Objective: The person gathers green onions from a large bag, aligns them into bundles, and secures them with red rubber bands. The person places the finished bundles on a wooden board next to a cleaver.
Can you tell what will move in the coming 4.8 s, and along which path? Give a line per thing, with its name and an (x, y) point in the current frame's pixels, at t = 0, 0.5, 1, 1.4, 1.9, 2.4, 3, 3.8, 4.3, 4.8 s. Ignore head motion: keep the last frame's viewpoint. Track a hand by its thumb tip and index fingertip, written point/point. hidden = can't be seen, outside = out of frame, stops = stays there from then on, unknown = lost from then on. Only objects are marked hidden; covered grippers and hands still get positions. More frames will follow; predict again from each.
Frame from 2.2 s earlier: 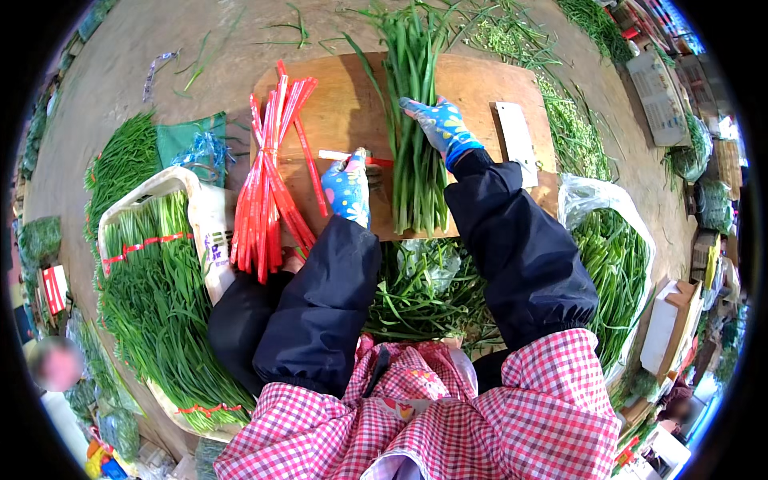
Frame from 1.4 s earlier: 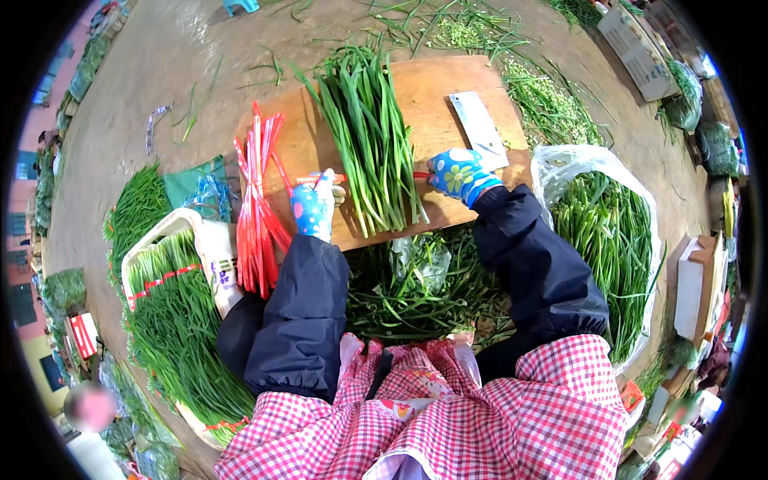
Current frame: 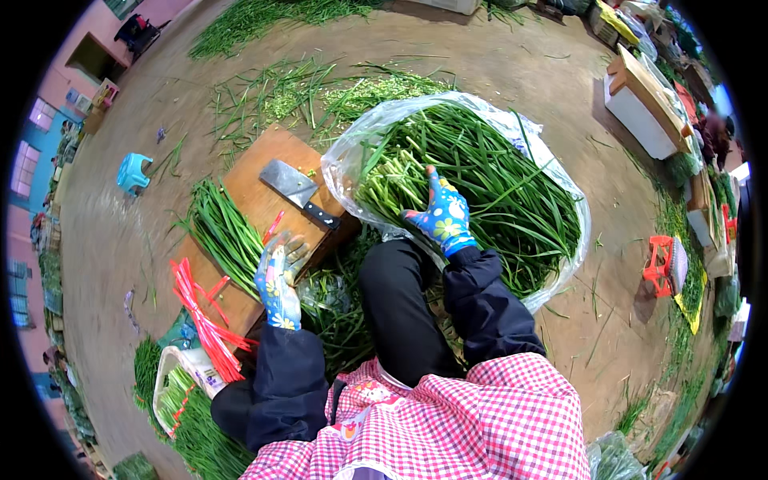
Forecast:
large leafy bunch of green onions: (426, 204) (405, 217) (405, 209) (412, 217) (419, 235) (428, 261) (409, 281) (397, 285) (311, 224) (305, 204)
left hand: (276, 249)/(282, 236) (319, 232)/(332, 214) (307, 231)/(322, 212) (340, 197)/(350, 184) (382, 225)/(365, 202) (385, 247)/(362, 230) (378, 263)/(355, 238) (331, 251)/(334, 232) (166, 221)/(180, 197) (163, 240)/(182, 217)
right hand: (408, 216)/(432, 168) (391, 237)/(399, 187) (418, 221)/(422, 176) (418, 234)/(420, 189) (415, 256)/(425, 214) (402, 291)/(394, 252) (397, 248)/(385, 236) (406, 264)/(393, 259) (532, 244)/(527, 235) (514, 307)/(530, 258)

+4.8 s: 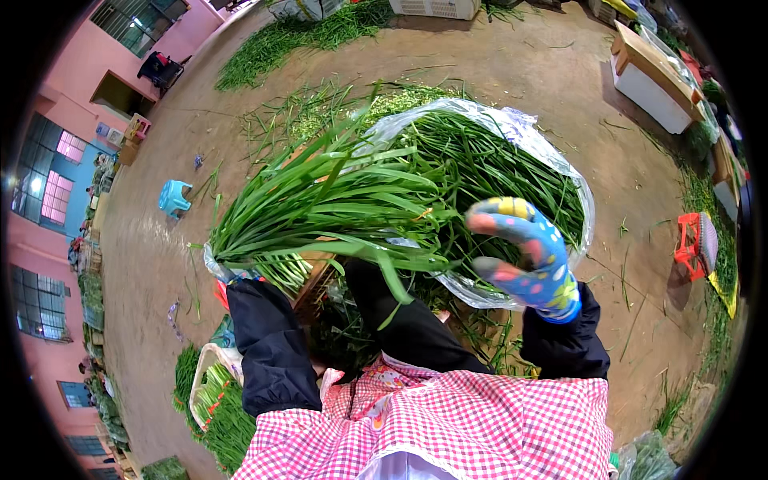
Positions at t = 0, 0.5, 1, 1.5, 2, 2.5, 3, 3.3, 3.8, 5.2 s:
large leafy bunch of green onions: (326, 210) (298, 187) (236, 227) (290, 294) (339, 296) (246, 190) (257, 189) (261, 189) (243, 265) (226, 348)
left hand: (206, 244)/(222, 226) (185, 246)/(196, 230) (138, 255)/(136, 225) (228, 356)/(213, 325) (272, 343)/(293, 305) (257, 215)/(250, 190) (245, 200)/(258, 186) (259, 195)/(260, 180) (181, 224)/(187, 211) (154, 342)/(161, 333)
right hand: (477, 268)/(478, 219) (513, 222)/(511, 217) (300, 271)/(248, 275) (337, 231)/(305, 230) (348, 263)/(333, 258) (237, 198)/(234, 182) (256, 209)/(246, 182) (251, 191)/(243, 187) (209, 232)/(198, 236) (316, 349)/(305, 340)

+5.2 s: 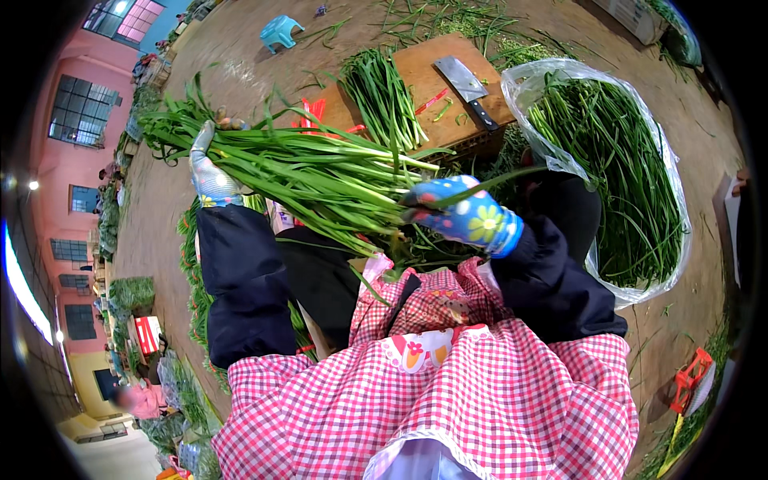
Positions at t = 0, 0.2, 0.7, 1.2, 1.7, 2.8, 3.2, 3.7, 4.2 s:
large leafy bunch of green onions: (294, 170) (290, 171) (280, 176) (284, 172) (287, 173) (293, 164) (295, 158) (301, 148) (296, 145)
left hand: (206, 127)/(222, 121) (190, 130)/(205, 124) (180, 130)/(194, 121) (186, 134)/(199, 128) (196, 132)/(209, 128) (196, 159)/(206, 150) (199, 163)/(209, 154) (205, 167)/(215, 157) (199, 167)/(211, 156)
right hand: (416, 219)/(410, 202) (475, 228)/(466, 218) (428, 171)/(420, 119) (452, 198)/(444, 177) (409, 186)/(395, 167) (418, 209)/(412, 180) (472, 221)/(468, 205) (375, 209)/(359, 209) (415, 195)/(405, 181)

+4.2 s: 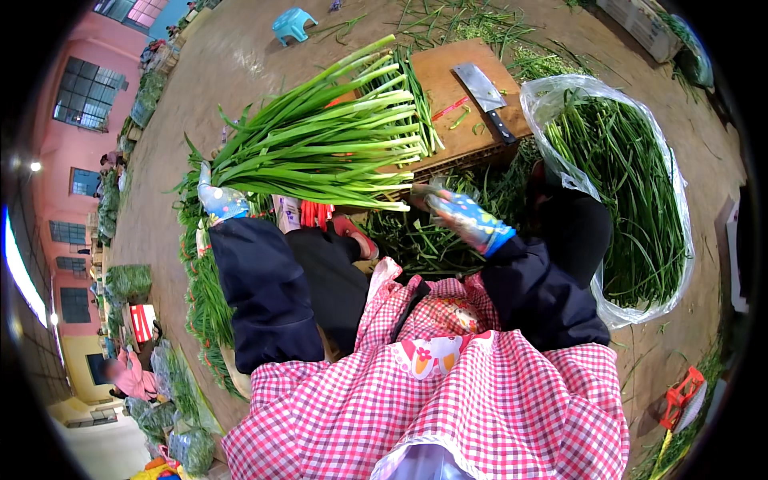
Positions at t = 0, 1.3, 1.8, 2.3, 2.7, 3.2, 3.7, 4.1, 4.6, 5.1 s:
large leafy bunch of green onions: (306, 144) (311, 158) (304, 150) (312, 144) (315, 151) (327, 152) (320, 163) (306, 158) (313, 166) (306, 171)
left hand: (203, 162)/(217, 150) (212, 168)/(225, 157) (204, 175)/(222, 160) (212, 178)/(229, 162) (216, 185)/(232, 168) (225, 169)/(238, 153) (218, 155)/(234, 144) (213, 162)/(226, 149) (212, 158)/(226, 145) (206, 163)/(219, 151)
right hand: (428, 205)/(418, 189) (415, 187)/(406, 171) (483, 183)/(470, 178) (406, 198)/(385, 190) (388, 194)/(375, 192) (482, 258)/(475, 247) (409, 189)/(392, 164) (425, 241)/(404, 221) (458, 213)/(447, 189) (441, 235)/(438, 242)

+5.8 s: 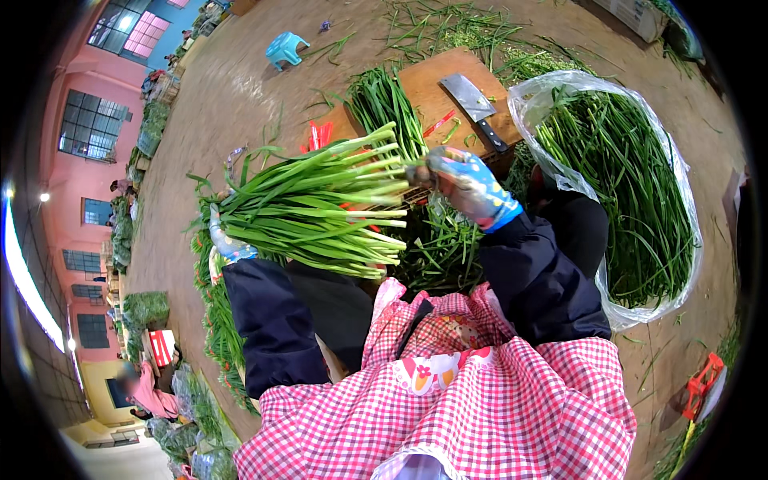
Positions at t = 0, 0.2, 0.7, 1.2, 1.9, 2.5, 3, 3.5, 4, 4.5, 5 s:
large leafy bunch of green onions: (302, 206) (302, 208) (300, 211) (301, 223) (288, 219) (303, 230) (316, 217) (285, 215) (297, 216) (296, 215) (281, 214)
left hand: (215, 205)/(226, 194) (214, 209)/(223, 197) (203, 207)/(214, 195) (195, 206)/(206, 188) (186, 219)/(189, 192) (202, 212)/(211, 189) (203, 193)/(218, 161) (186, 206)/(192, 176) (198, 204)/(203, 175) (192, 194)/(202, 159) (185, 203)/(188, 175)
right hand: (436, 165)/(424, 169) (461, 201)/(456, 200) (417, 226)/(408, 229) (405, 219)/(386, 207) (453, 229)/(447, 192) (427, 204)/(398, 197) (410, 212)/(401, 199) (465, 224)/(460, 204) (443, 231)/(440, 234) (384, 199)/(383, 194) (469, 229)/(464, 206)

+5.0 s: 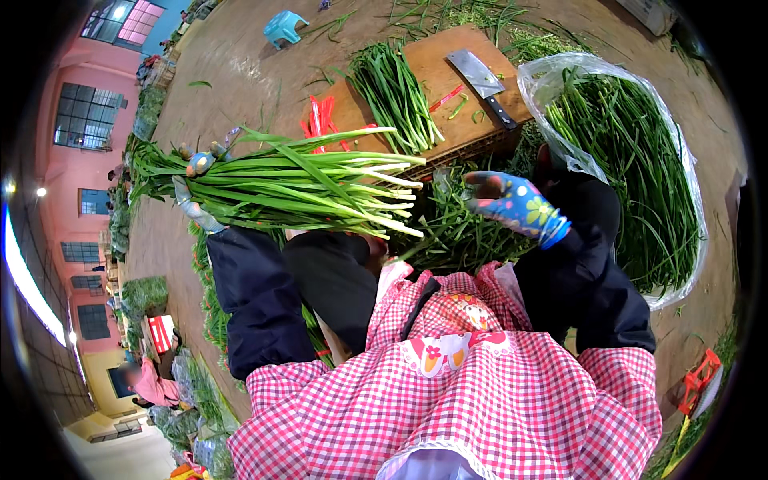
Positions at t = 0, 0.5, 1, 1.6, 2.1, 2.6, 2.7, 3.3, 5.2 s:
large leafy bunch of green onions: (282, 187) (296, 180) (302, 179) (292, 176) (288, 171) (293, 166) (294, 164) (299, 167) (515, 86)
left hand: (180, 178)/(184, 149) (191, 158)/(203, 130) (214, 131)/(236, 126) (188, 152)/(205, 145) (182, 157)/(196, 144) (186, 156)/(196, 125) (183, 152)/(194, 133) (185, 147)/(197, 140) (569, 0)/outside
right hand: (479, 206)/(474, 182) (471, 216)/(464, 215) (416, 183)/(399, 165) (503, 208)/(495, 190) (455, 188)/(443, 181) (409, 200)/(389, 198) (425, 223)/(408, 219) (444, 163)/(422, 152) (524, 80)/(501, 67)

